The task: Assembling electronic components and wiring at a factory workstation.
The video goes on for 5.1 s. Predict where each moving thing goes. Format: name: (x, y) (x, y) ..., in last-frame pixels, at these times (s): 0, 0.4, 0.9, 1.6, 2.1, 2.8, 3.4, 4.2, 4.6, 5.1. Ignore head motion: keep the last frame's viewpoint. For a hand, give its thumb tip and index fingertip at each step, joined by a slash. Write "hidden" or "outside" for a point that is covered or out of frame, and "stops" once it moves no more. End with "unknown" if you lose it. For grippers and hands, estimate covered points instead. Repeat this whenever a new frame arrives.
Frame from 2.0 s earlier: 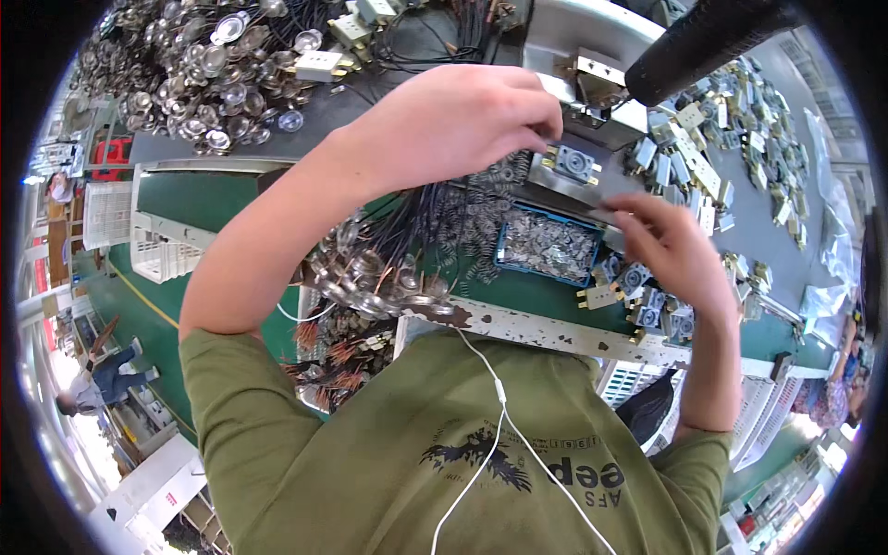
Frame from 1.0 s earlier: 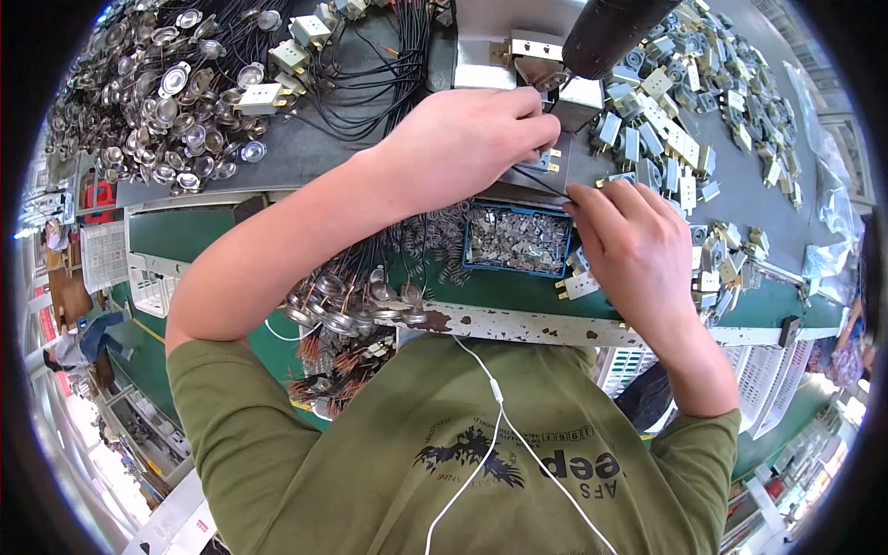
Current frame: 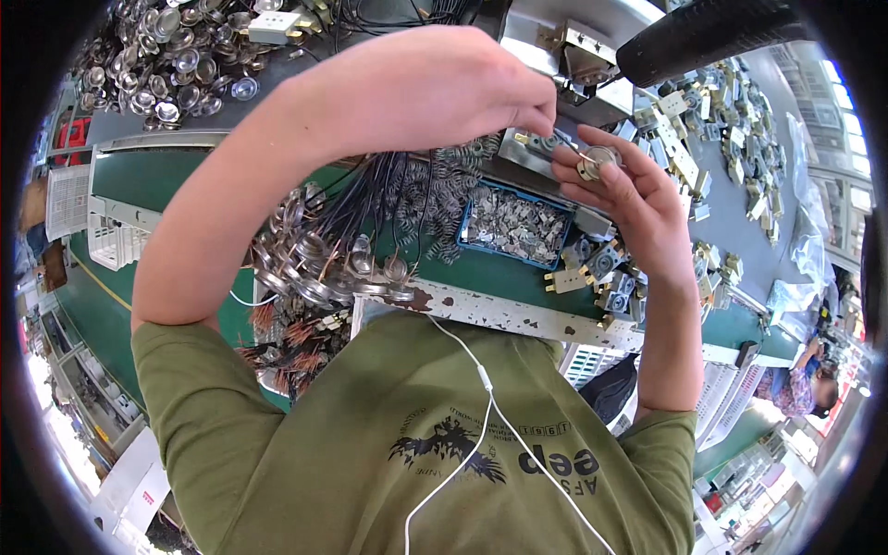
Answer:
black electric screwdriver: (705, 33) (705, 33) (705, 33) (705, 33) (705, 33) (705, 33) (705, 33) (705, 33) (736, 87) (749, 90)
metal disc sensor with black wire: (586, 157) (595, 142) (591, 134) (584, 151) (559, 170) (514, 210) (520, 212) (549, 137) stops
left hand: (525, 126)/(531, 121) (530, 135)/(527, 131) (520, 156)/(527, 137) (524, 157)/(509, 143) (527, 180)/(503, 144) (483, 214)/(521, 203) (491, 213)/(519, 199) (530, 148)/(556, 124) (531, 152)/(548, 131) (530, 150)/(549, 129)
right hand: (603, 161)/(575, 129) (605, 150)/(593, 123) (607, 124)/(589, 109) (581, 169)/(577, 127) (560, 191)/(545, 154) (559, 149)/(537, 112) (578, 151)/(580, 140) (772, 131)/(810, 105) unknown

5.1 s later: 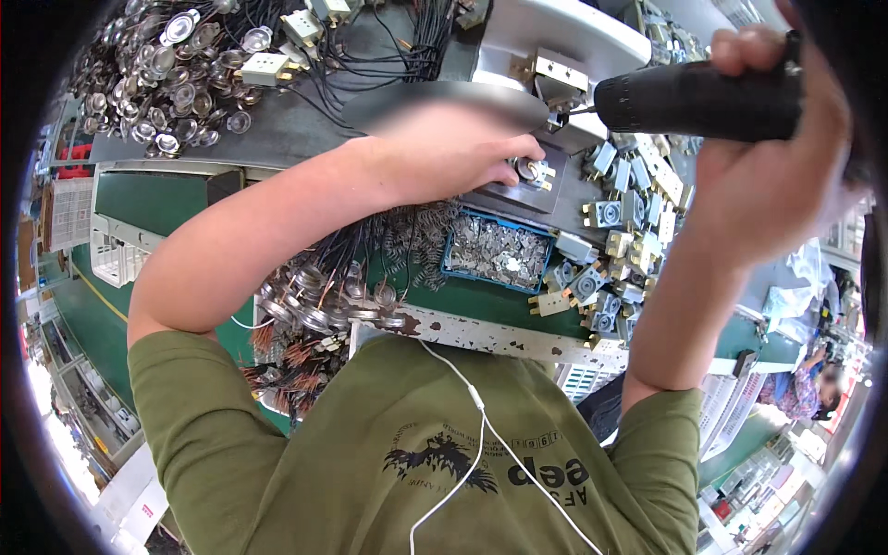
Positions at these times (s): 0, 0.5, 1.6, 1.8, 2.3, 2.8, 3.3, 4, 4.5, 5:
black electric screwdriver: (728, 100) (724, 69) (708, 124) (704, 121) (688, 128) (696, 149) (734, 118) (727, 94) (719, 88) (694, 25)
left hand: (508, 179)/(527, 157) (508, 183)/(531, 159) (511, 182)/(529, 155) (510, 182)/(528, 156) (508, 179)/(533, 154) (509, 227)/(524, 224) (495, 267)/(496, 262) (506, 264)/(514, 258) (502, 264)/(511, 255) (510, 247)/(512, 238)
right hand: (798, 63)/(780, 32) outside/(738, 1) (678, 57)/(677, 48) (665, 54)/(671, 50) (627, 68)/(643, 55) (774, 155)/(757, 119) (794, 70)/(793, 64) (706, 4)/(747, 25) outside/(733, 11) unknown

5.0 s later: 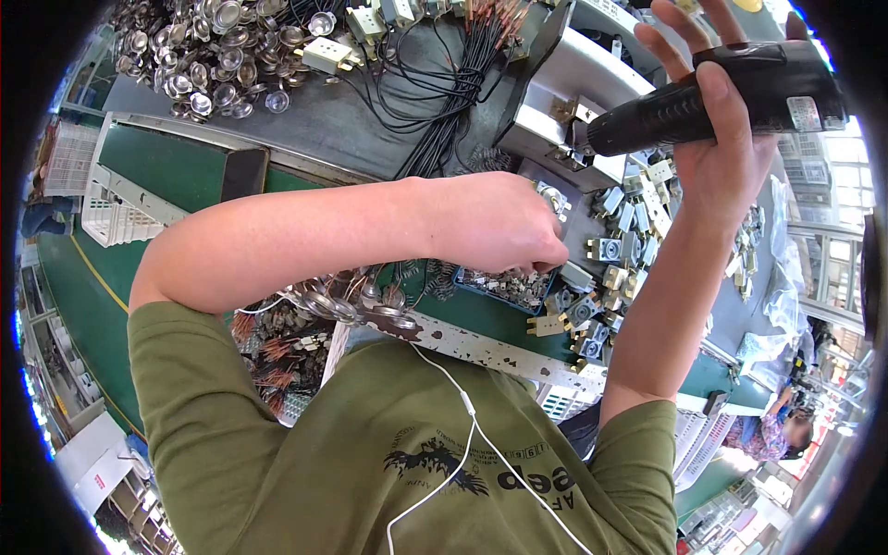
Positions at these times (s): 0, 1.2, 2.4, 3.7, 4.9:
black electric screwdriver: (721, 104) (704, 164) (678, 148) (677, 133) (677, 133)
grey switch housing with brass prongs: hidden hidden hidden (614, 238) (548, 202)
left hand: (523, 268)/(526, 260) (516, 206)/(521, 197) (518, 209)/(523, 183) (464, 152)/(468, 141) (477, 131)/(485, 119)
right hand: (708, 48)/outside (654, 99)/(673, 95) (650, 117)/(683, 82) (614, 254)/(626, 201) (543, 225)/(548, 189)

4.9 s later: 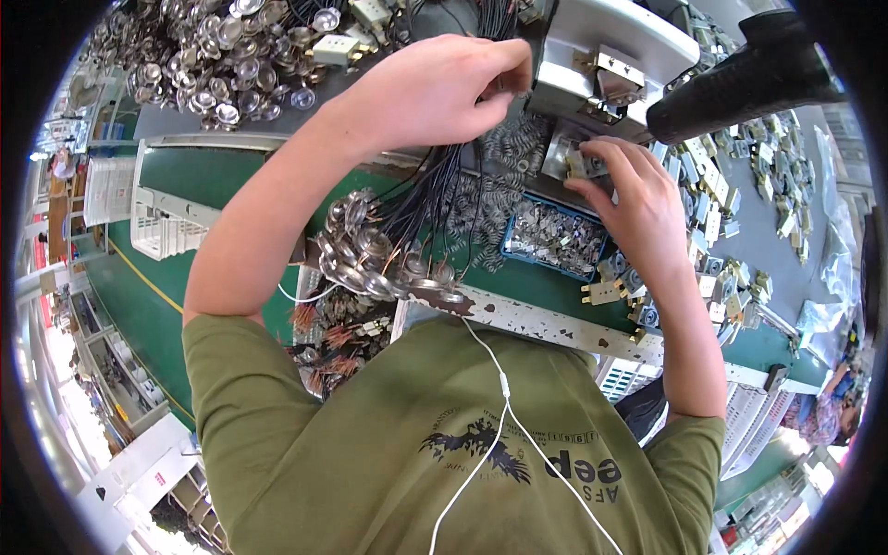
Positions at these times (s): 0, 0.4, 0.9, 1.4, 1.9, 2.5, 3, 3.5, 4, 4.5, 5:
metal disc sensor with black wire: hidden hidden hidden (474, 196) (459, 162) (460, 199) (475, 205) (483, 191) (483, 189) (477, 169) (544, 204)
bundle of black wires with metal discs: (427, 191) (427, 191) (427, 191) (405, 183) (406, 173) (399, 177) (408, 191) (415, 224) stops
left hand: (496, 99)/(503, 85) (497, 100)/(516, 91) (462, 104)/(479, 100) (428, 159)/(386, 145) (409, 153)/(380, 131) (405, 150)/(374, 137) (421, 160)/(393, 134) (425, 222)/(429, 214) (407, 232)/(411, 212) (406, 235)/(412, 213) (444, 170)/(480, 151)
right hand: (583, 187)/(582, 149) (592, 178)/(583, 146) (512, 153)/(520, 124) (462, 129)/(466, 132) (475, 107)/(472, 119) (469, 159)/(466, 151) (487, 159)/(480, 138) (496, 153)/(489, 131) (507, 144)/(494, 124) (505, 121)/(496, 105) (531, 237)/(514, 187)

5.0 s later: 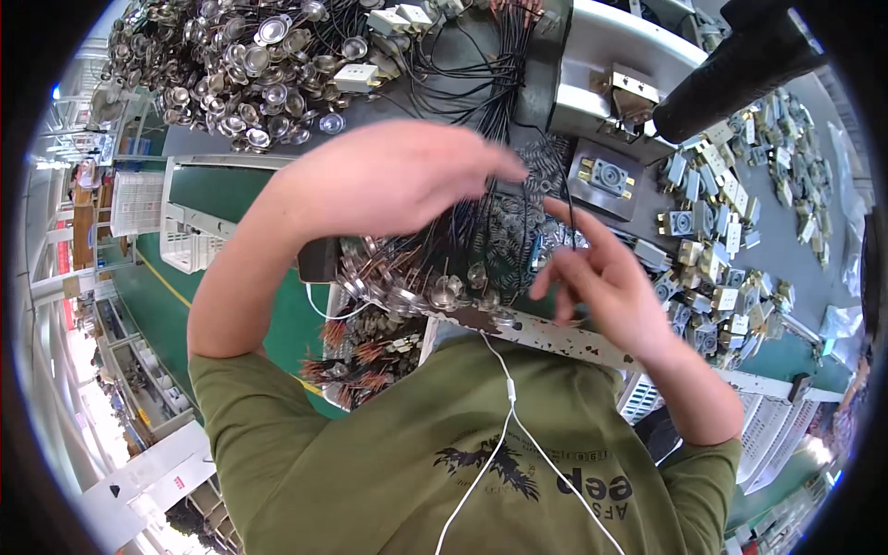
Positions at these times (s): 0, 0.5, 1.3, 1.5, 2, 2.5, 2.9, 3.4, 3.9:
metal disc sensor with black wire: (569, 222) (582, 202) (592, 221) (591, 226) (591, 221) (617, 225) (660, 219) (653, 185) (624, 205)
left hand: (472, 191)/(506, 172) (511, 84)/(511, 71) (595, 176)/(594, 161) (601, 179)/(595, 165) (602, 175)/(603, 164) (578, 207)/(578, 192) (598, 208)/(600, 191) (597, 187)/(595, 173) (568, 184)/(569, 179)
right hand: (557, 255)/(540, 206) (619, 257)/(597, 204) (610, 255)/(607, 232) (609, 262)/(604, 232) (614, 260)/(607, 231) (637, 249)/(628, 217) (654, 238)/(670, 193) (668, 187)/(653, 159) (628, 204)/(607, 189)

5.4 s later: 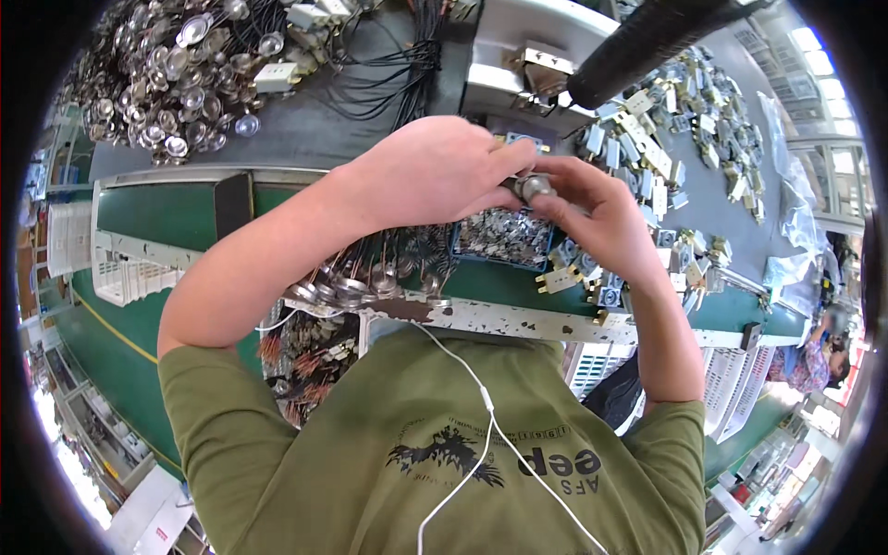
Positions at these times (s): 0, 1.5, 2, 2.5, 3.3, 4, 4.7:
black electric screwdriver: (645, 42) (645, 42) (645, 42) (645, 42) (757, 114) (684, 46) (650, 30)
metal disc sensor with black wire: (533, 186) (492, 217) (503, 144) (515, 145) (524, 150) (523, 157) (522, 157)
left hand: (507, 205)/(507, 167) (475, 227)/(501, 206) (476, 150)/(502, 130) (500, 157)/(521, 132) (508, 163)/(523, 138) (499, 169)/(515, 147) (497, 163)/(515, 147)
right hand: (536, 206)/(527, 164) (637, 234)/(638, 210) (690, 221)/(697, 200) (716, 155)/(705, 171) unknown

